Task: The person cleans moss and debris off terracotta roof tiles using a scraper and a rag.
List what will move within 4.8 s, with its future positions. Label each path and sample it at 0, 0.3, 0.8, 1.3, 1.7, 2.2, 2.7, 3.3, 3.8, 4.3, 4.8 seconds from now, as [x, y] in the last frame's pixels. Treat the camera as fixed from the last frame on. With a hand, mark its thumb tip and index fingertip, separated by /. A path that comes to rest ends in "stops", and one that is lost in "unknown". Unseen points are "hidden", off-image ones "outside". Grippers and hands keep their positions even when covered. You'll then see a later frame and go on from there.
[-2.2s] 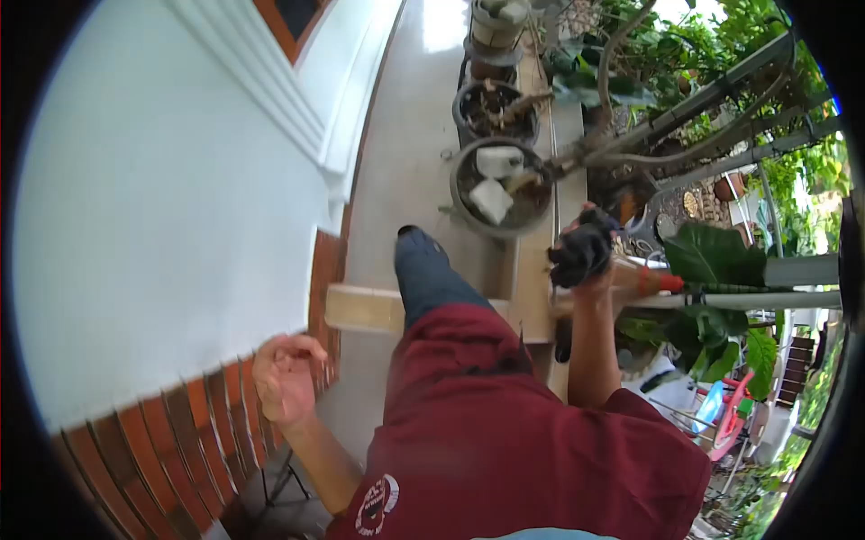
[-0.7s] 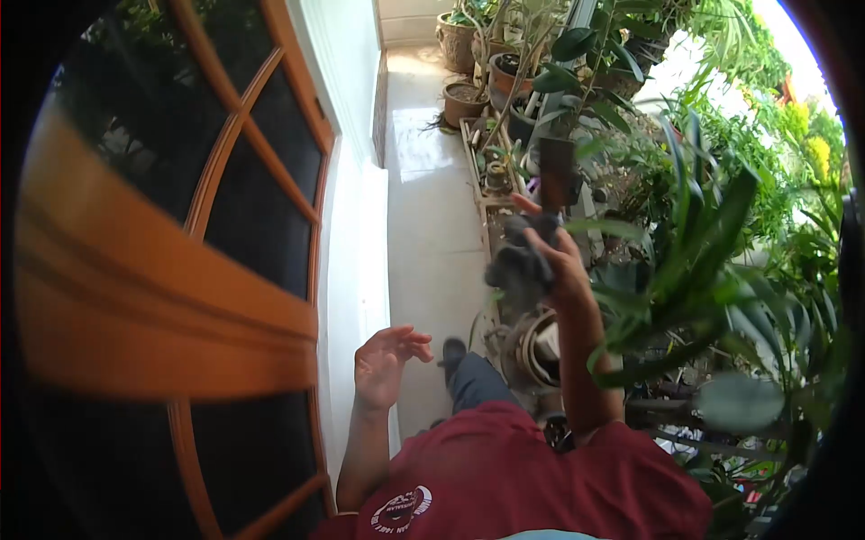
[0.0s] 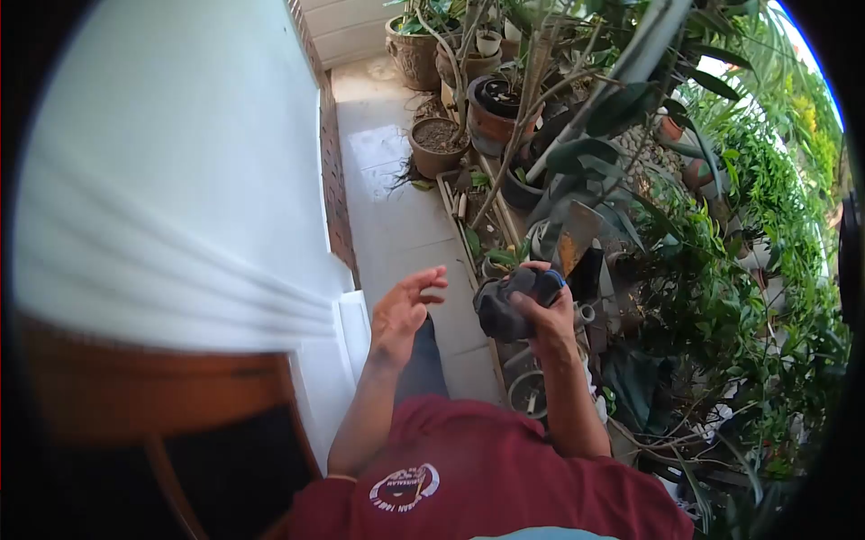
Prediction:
dark grey rag with red stripes: [511, 305] [457, 146] [408, 46] [382, 6] outside outside outside [271, 4] [224, 34] [181, 60] [148, 89]
metal scraper with blue and black handle: [568, 263] [497, 109] [432, 27] outside outside outside outside outside [234, 25] [197, 43] [161, 67]
left hand: [414, 308]/[428, 269] [340, 93]/[367, 81] [365, 31]/[372, 32] [376, 2]/[383, 5] outside outside outside [267, 4]/[267, 6] [220, 35]/[219, 37] [177, 62]/[177, 63] [145, 91]/[145, 92]
right hand: [514, 296]/[523, 267] [453, 141]/[465, 127] [408, 40]/[415, 39] [380, 5]/[387, 6] outside outside outside outside [238, 22]/[238, 24] [199, 42]/[198, 44] [162, 65]/[162, 67]

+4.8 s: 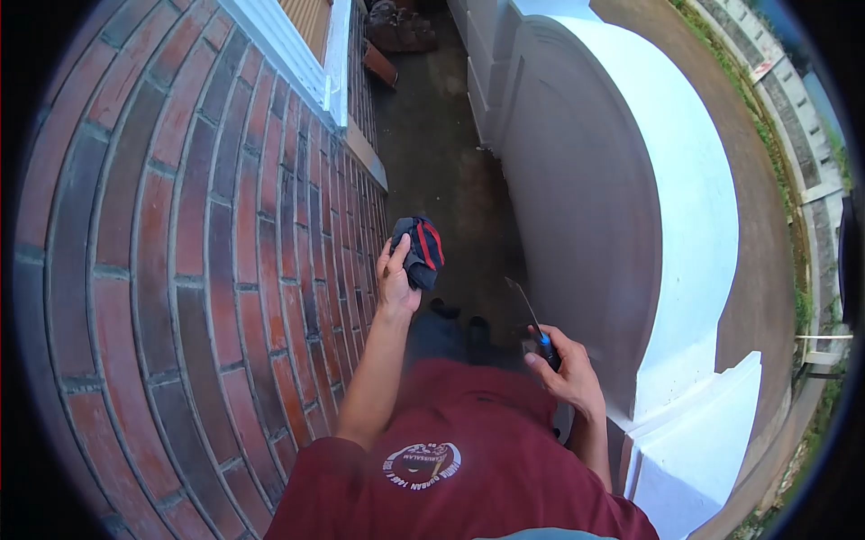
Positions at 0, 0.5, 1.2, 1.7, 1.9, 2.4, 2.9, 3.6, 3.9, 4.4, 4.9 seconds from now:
dark grey rag with red stripes: [420, 251] [378, 72] outside outside outside outside [376, 28] [374, 20] [376, 19] [374, 23] [404, 15]
metal scraper with blue and black handle: [538, 328] [448, 86] outside outside outside outside outside outside outside outside [418, 8]
left hand: [407, 236]/[413, 230] [367, 63]/[372, 63] outside outside outside outside [370, 25]/[369, 31] [375, 19]/[374, 21] [374, 19]/[373, 19] [373, 22]/[372, 23] [400, 18]/[401, 21]
right hand: [528, 357]/[534, 332] [441, 97]/[448, 91] outside outside outside outside outside outside outside outside [410, 9]/[412, 10]

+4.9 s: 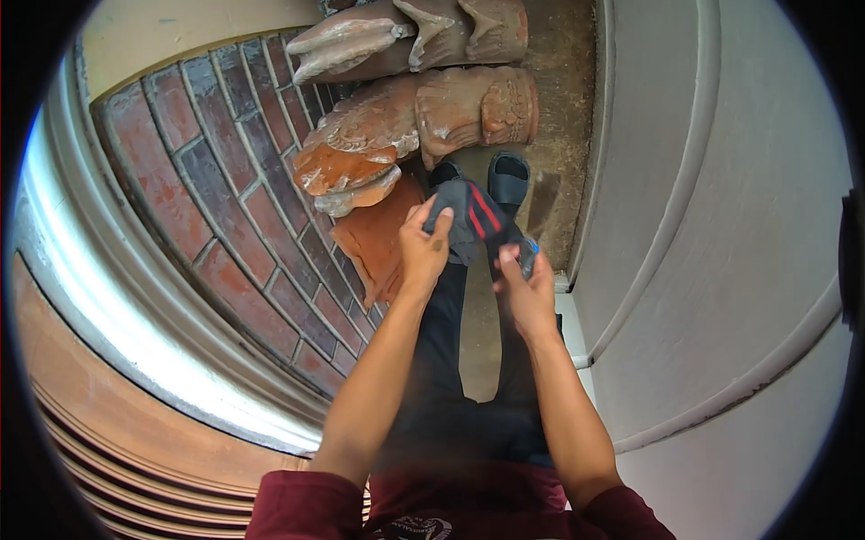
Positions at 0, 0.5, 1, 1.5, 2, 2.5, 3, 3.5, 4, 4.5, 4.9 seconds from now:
dark grey rag with red stripes: [468, 217] [437, 173] [434, 175] [430, 171] [427, 178] [397, 149] [394, 134] [402, 179] [379, 195] [393, 175] [394, 182]
metal scraper with blue and black handle: [535, 234] [486, 185] [489, 200] [512, 200] [479, 158] [407, 98] [386, 126] [432, 150] [421, 183] [428, 141] [433, 149]
left hand: [448, 211]/[447, 197] [415, 151]/[407, 152] [417, 155]/[405, 155] [406, 152]/[401, 153] [418, 187]/[416, 174] [411, 172]/[415, 166] [417, 181]/[420, 174] [398, 207]/[390, 201] [372, 228]/[365, 205] [386, 205]/[371, 183] [392, 215]/[382, 203]
right hand: [501, 249]/[507, 252] [463, 208]/[469, 208] [470, 222]/[475, 220] [489, 220]/[494, 217] [446, 183]/[457, 176] [399, 141]/[404, 127] [405, 161]/[409, 142] [411, 178]/[424, 170] [394, 191]/[406, 186] [392, 174]/[399, 169] [406, 173]/[408, 169]

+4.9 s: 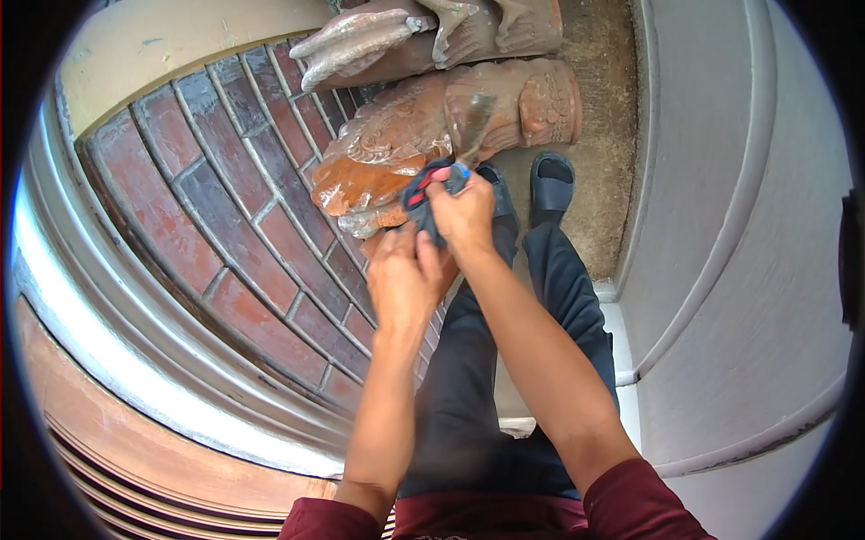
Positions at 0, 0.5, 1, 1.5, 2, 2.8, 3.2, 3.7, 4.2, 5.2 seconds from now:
dark grey rag with red stripes: [424, 197] [414, 175] [455, 218] [446, 230] [494, 155] [488, 161] [488, 154] [486, 172] [462, 157] [462, 184]
metal scraper with blue and black handle: [468, 155] [413, 125] [484, 172] [505, 202] [519, 109] [511, 137] [516, 126] [482, 128] [447, 108] [521, 144]
left hand: [423, 237]/[411, 222] [430, 215]/[413, 206] [445, 240]/[440, 236] [430, 253]/[424, 251] [502, 180]/[495, 175] [496, 182]/[488, 176] [490, 178]/[487, 171] [489, 181]/[478, 172] [484, 165]/[467, 158] [457, 184]/[455, 175]
right hand: [439, 185]/[440, 180] [411, 163]/[419, 157] [467, 196]/[474, 192] [458, 215]/[465, 209] [487, 132]/[489, 128] [486, 134]/[488, 145] [491, 138]/[491, 137] [476, 139]/[474, 136] [462, 118]/[465, 113] [491, 149]/[499, 158]

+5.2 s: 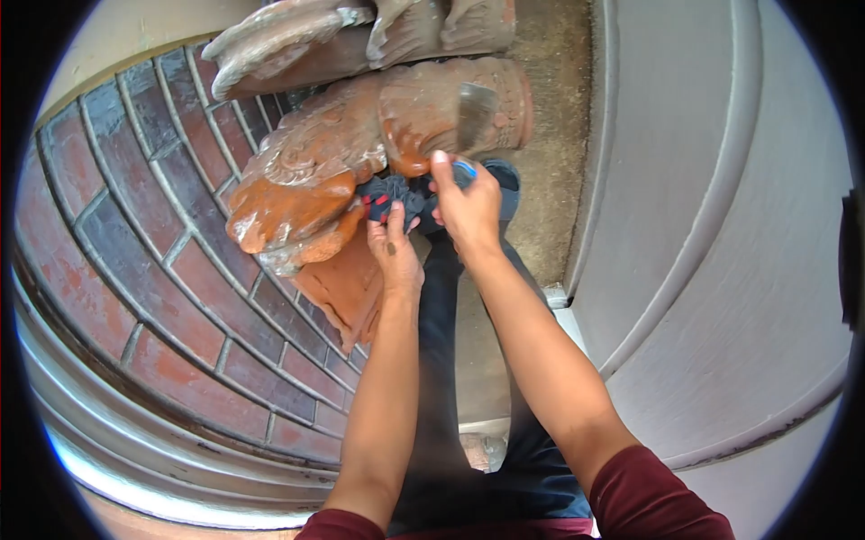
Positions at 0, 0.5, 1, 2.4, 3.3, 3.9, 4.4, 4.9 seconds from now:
dark grey rag with red stripes: [399, 201] [396, 199] [407, 223] [398, 189] [397, 197] stops
metal scraper with blue and black handle: [468, 153] [479, 153] [454, 197] [398, 229] [383, 228] [383, 195] [387, 205] [381, 208]
left hand: [393, 202]/[391, 191] [379, 196]/[387, 193] [378, 212]/[401, 203] [379, 201]/[379, 199] [361, 218]/[364, 200] [371, 214]/[378, 205] [382, 221]/[390, 207] [356, 227]/[370, 209]
right hand: [433, 161]/[442, 170] [449, 164]/[456, 174] [413, 219]/[426, 209] [402, 256]/[412, 225] [385, 256]/[392, 219] [387, 235]/[392, 197] [394, 242]/[396, 202] [389, 245]/[392, 209]

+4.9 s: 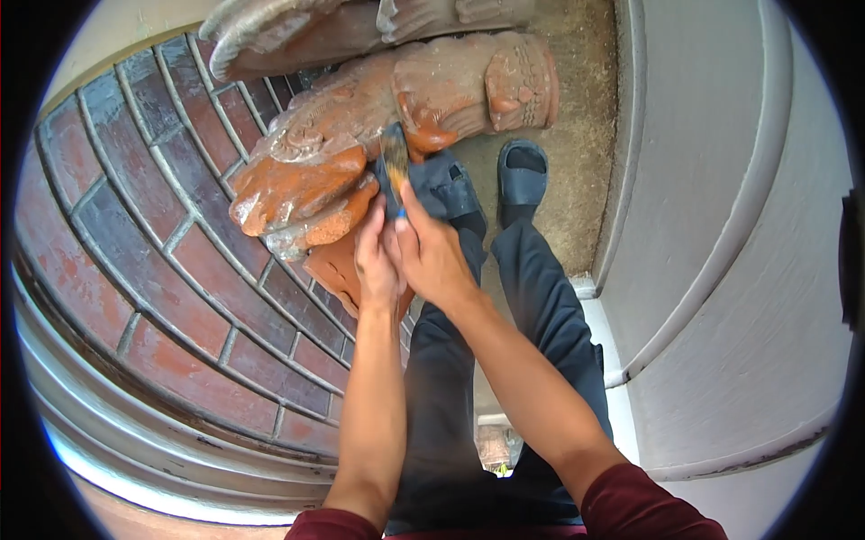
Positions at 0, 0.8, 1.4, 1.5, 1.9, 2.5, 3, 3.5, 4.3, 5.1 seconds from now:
dark grey rag with red stripes: [419, 180] [402, 188] [380, 140] [380, 140] [392, 143] [227, 193] [263, 146] [279, 99] [246, 69] [212, 22]
metal scraper with blue and black handle: [397, 186] [431, 208] [443, 179] [433, 162] [443, 156] [247, 167] [352, 143] [442, 196] [557, 197] [552, 207]
left hand: [370, 208]/[386, 189] [404, 220]/[399, 199] [395, 188]/[397, 163] [394, 186]/[395, 163] [433, 188]/[412, 166] [224, 221]/[215, 194] [260, 234]/[259, 193] [256, 127]/[251, 118] [194, 72]/[199, 71] [177, 30]/[179, 29]
right hand: [406, 227]/[409, 188] [434, 244]/[437, 198] [395, 140]/[398, 148] [398, 142]/[403, 154] [429, 156]/[430, 167] [250, 181]/[265, 158] [346, 168]/[359, 131] [440, 222]/[449, 182] [541, 231]/[551, 193] [536, 239]/[546, 208]

